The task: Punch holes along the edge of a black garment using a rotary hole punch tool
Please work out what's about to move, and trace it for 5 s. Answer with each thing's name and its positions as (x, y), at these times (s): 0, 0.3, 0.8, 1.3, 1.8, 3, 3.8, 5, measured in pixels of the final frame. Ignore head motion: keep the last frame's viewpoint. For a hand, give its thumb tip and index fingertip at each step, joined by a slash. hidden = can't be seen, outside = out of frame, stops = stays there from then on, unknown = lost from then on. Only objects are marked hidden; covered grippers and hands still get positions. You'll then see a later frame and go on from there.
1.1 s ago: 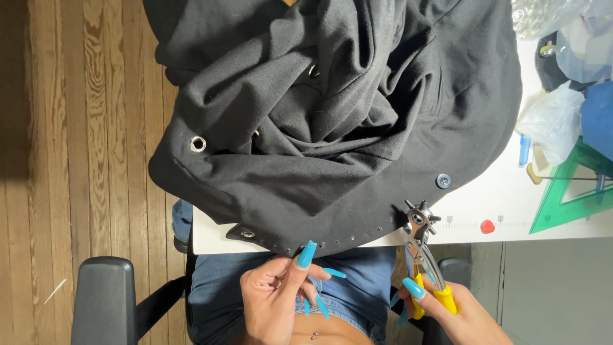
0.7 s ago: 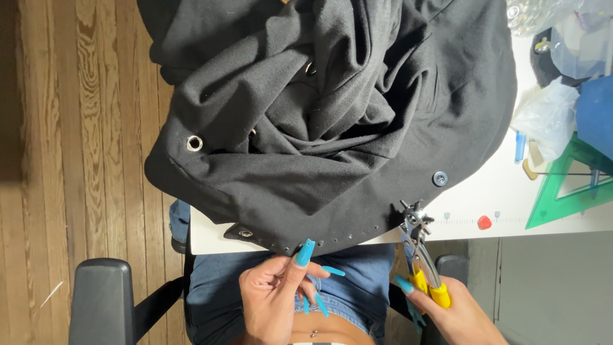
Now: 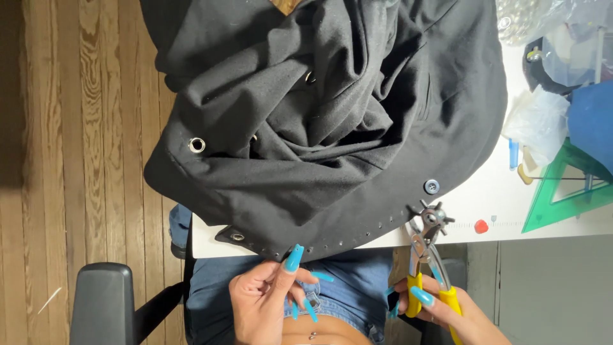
rotary hole punch with yellow handles: (427, 259) (421, 258) (419, 255) (418, 255) (410, 260) (423, 255) (420, 257) (430, 260)
right hand: (424, 296)/(395, 291) (419, 296)/(391, 293) (414, 287)/(396, 300) (412, 286)/(404, 304) (401, 295)/(415, 310) (412, 286)/(391, 297) (405, 289)/(427, 312) (428, 295)/(398, 289)

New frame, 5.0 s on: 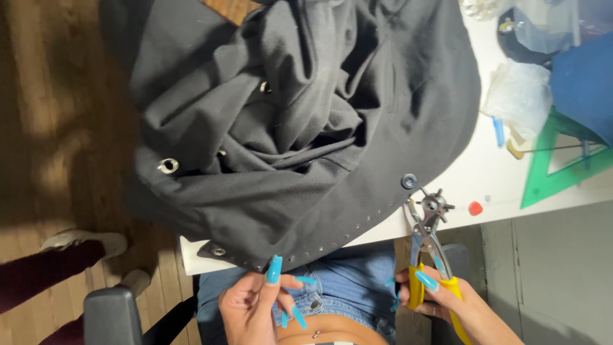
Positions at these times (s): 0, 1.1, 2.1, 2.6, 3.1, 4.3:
rotary hole punch with yellow handles: (426, 250) (365, 277) (366, 277) (367, 276) (366, 273) (540, 229)
left hand: (275, 266)/(294, 290) (263, 271)/(278, 299) (260, 271)/(281, 292) (259, 270)/(280, 293) (260, 269)/(281, 292) (244, 275)/(269, 304)
right hand: (426, 286)/(398, 283) (365, 315)/(354, 322) (365, 317)/(350, 316) (363, 316)/(351, 317) (358, 310)/(368, 329) (515, 255)/(519, 237)

